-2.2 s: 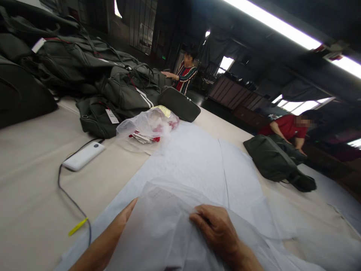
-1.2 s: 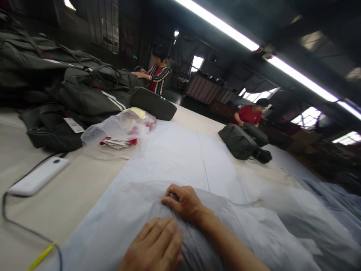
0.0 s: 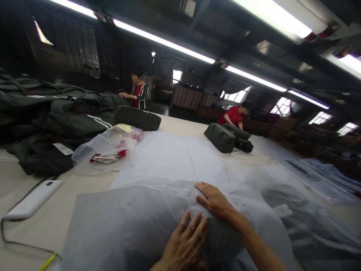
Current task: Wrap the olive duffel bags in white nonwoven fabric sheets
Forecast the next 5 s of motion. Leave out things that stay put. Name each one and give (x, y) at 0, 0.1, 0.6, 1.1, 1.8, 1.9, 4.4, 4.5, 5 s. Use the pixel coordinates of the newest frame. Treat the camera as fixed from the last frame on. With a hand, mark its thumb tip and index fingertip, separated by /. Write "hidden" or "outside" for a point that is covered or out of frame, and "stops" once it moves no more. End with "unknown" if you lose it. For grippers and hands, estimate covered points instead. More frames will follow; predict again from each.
olive duffel bag in white nonwoven wrap: (180, 230) (180, 228) (175, 224) (175, 221) (180, 220) (180, 217) hidden (196, 233) (182, 226)
left hand: (211, 263)/(212, 229) (196, 252)/(201, 219) (150, 195)/(149, 184) (148, 191)/(140, 194) (145, 189)/(139, 190) (145, 193)/(142, 191) unknown
right hand: (197, 196)/(195, 185) (197, 196)/(195, 185) (196, 197)/(195, 186) (197, 196)/(195, 187) (157, 226)/(154, 197) (158, 226)/(155, 198) unknown

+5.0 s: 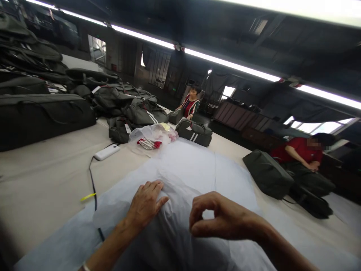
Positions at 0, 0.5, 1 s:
olive duffel bag in white nonwoven wrap: (180, 230) (164, 202) (165, 202)
left hand: (165, 196)/(164, 186) (160, 191)/(164, 183) (158, 193)/(163, 183)
right hand: (191, 235)/(190, 231) (170, 192)/(172, 188) (171, 192)/(172, 175)

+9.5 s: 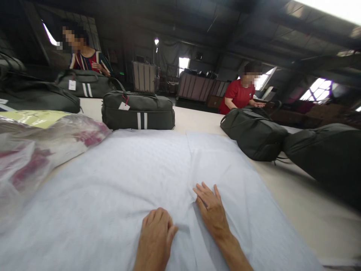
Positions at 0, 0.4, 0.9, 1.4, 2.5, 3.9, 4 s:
left hand: (172, 223)/(171, 230) (157, 215)/(148, 228) (168, 232)/(171, 224) (157, 222)/(157, 231) (158, 222)/(158, 227) (161, 230)/(164, 210) (162, 229)/(165, 209)
right hand: (198, 196)/(193, 189) (197, 202)/(197, 187) (191, 207)/(189, 188) (189, 207)/(184, 205) (191, 200)/(183, 200) (178, 184)/(175, 173) (174, 187)/(169, 176)

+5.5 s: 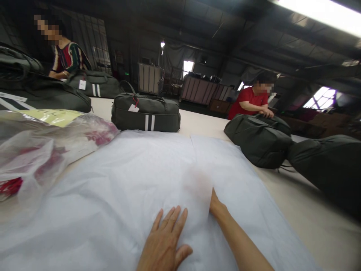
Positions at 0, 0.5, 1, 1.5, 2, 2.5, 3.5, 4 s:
white nonwoven fabric sheet: (165, 199) (166, 207) (173, 201) (173, 200) (173, 198) stops
left hand: (185, 247)/(188, 212) (193, 228)/(190, 206) (194, 193)/(191, 179) (183, 185)/(179, 173) (189, 195)/(187, 180) (202, 206)/(200, 187) (203, 208)/(198, 188) (200, 205)/(198, 188)
right hand: (195, 184)/(194, 178) (200, 197)/(198, 181) (202, 196)/(200, 183) (199, 191)/(201, 180) (199, 184)/(201, 174) (207, 185)/(205, 173) (209, 178)/(211, 168) (197, 201)/(196, 186)

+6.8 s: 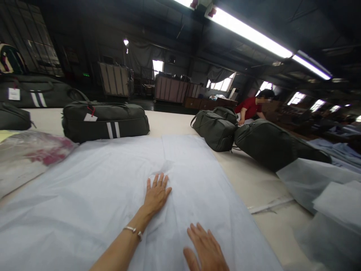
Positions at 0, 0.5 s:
right hand: (184, 249)/(184, 228) (161, 175)/(162, 168)

